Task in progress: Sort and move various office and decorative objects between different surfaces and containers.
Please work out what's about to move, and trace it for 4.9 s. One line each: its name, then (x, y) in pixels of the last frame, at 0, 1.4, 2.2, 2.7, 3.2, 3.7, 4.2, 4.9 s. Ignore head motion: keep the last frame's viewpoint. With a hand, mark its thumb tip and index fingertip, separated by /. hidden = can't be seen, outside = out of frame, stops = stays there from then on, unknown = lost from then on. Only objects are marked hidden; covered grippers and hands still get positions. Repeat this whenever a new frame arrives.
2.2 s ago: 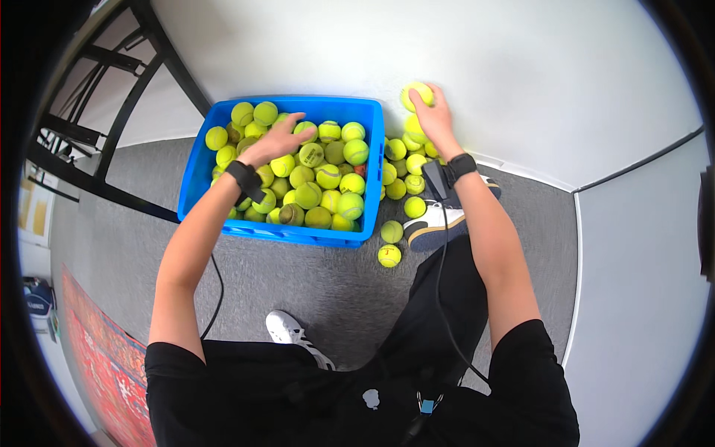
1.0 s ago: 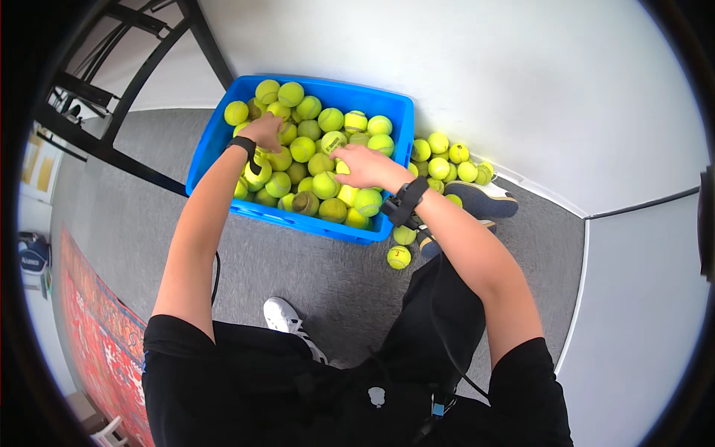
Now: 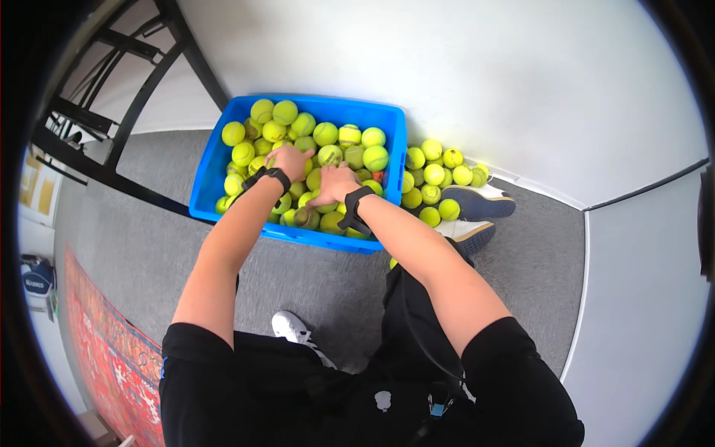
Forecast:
yellow tennis ball: hidden (467, 146) (581, 229) stops
pair of worn yellow tennis balls: hidden (298, 158) (401, 141) (455, 159) (441, 169) hidden hidden hidden
left hand: (301, 179)/(308, 152) (299, 171)/(294, 144) (403, 112)/(404, 126) (356, 179)/(347, 156) (343, 238)/(341, 209) (297, 204)/(301, 178) (267, 200)/(269, 178) (270, 204)/(249, 191)
right hand: (309, 207)/(327, 170) (458, 135)/(481, 152) (406, 119)/(393, 112) (448, 146)/(454, 142) (427, 169)/(437, 156) (361, 131)/(353, 120) (319, 223)/(298, 208) (316, 226)/(321, 214)

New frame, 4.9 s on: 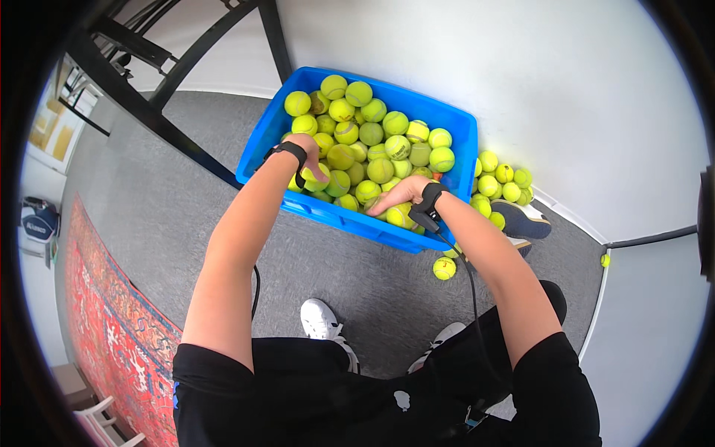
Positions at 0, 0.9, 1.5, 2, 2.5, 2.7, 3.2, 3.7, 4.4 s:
brownish worn tennis balls: (385, 209) (514, 185) hidden hidden hidden hidden hidden hidden hidden
pair of bright yellow tennis balls: hidden (336, 182) (500, 149) (523, 156) (524, 174) (509, 169) (507, 177) stops
yellow tennis ball with dark print: hidden hidden hidden hidden hidden hidden (340, 153) (458, 108) (460, 209)
bright green-yellow tennis ball: hidden hidden hidden hidden (343, 181) (343, 181) (346, 177) (453, 143) (484, 217)
left hand: (323, 185)/(298, 167) (328, 201)/(316, 181) (482, 153)/(472, 127) (423, 172)/(452, 124) (331, 190)/(349, 149) (333, 195)/(345, 167) (334, 189)/(349, 162) (446, 168)/(460, 122) (457, 222)/(475, 199)
right hand: (370, 215)/(370, 204) (512, 169)/(524, 175) (487, 126)/(455, 135) (528, 130)/(496, 130) (516, 158)/(512, 166) (504, 161)/(505, 166) (504, 171)/(504, 170) (449, 136)/(464, 103) (472, 202)/(445, 192)

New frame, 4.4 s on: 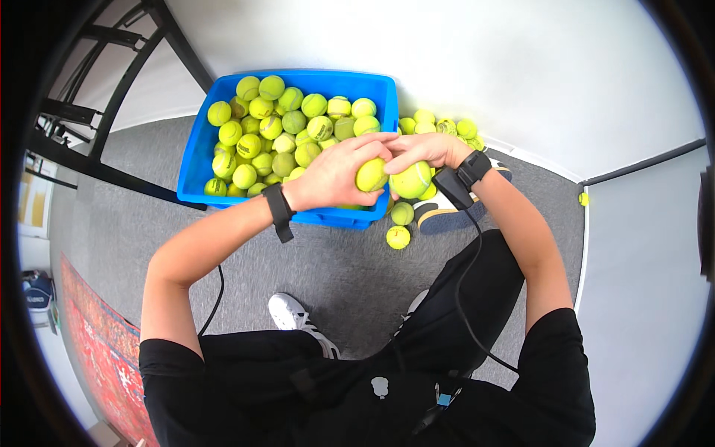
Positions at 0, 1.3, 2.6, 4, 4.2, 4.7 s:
yellow tennis ball with dark print: (372, 175) (339, 255) (372, 304) hidden hidden hidden
dull green tennis ball: (402, 213) (402, 213) (402, 213) hidden hidden (387, 206)
left hand: (379, 189)/(390, 161) (353, 259)/(344, 253) (273, 217)/(281, 202) (402, 223)/(402, 207) (402, 211)/(399, 198) (408, 222)/(415, 200)
right hand: (387, 165)/(365, 161) (410, 191)/(405, 170) (370, 179)/(366, 169) (371, 231)/(360, 210) (373, 228)/(369, 210) (369, 188)/(359, 170)

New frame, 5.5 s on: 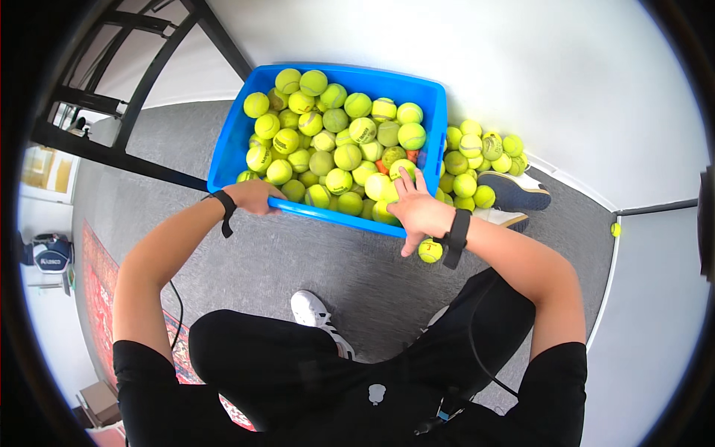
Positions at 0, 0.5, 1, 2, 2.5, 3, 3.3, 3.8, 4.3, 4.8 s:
left hand: (273, 216)/(280, 206) (272, 221)/(289, 211) (357, 249)/(351, 225) outside outside outside outside outside unknown
right hand: (409, 252)/(397, 211) (382, 241)/(371, 223) (404, 261)/(405, 232) (138, 266)/(161, 253) (151, 418)/(157, 410) (181, 386)/(181, 380) outside outside outside outside

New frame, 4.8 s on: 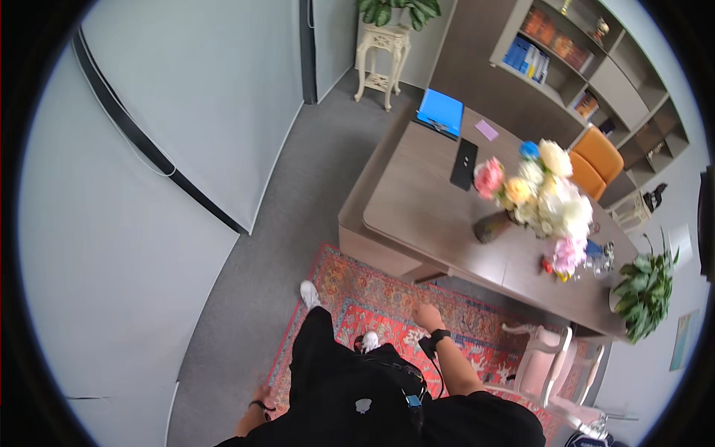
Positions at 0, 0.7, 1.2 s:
left hand: (270, 386)/(270, 388) (245, 265)/(245, 267) (249, 204)/(250, 201)
right hand: (411, 310)/(414, 310) (359, 231)/(361, 235) (378, 173)/(377, 178)

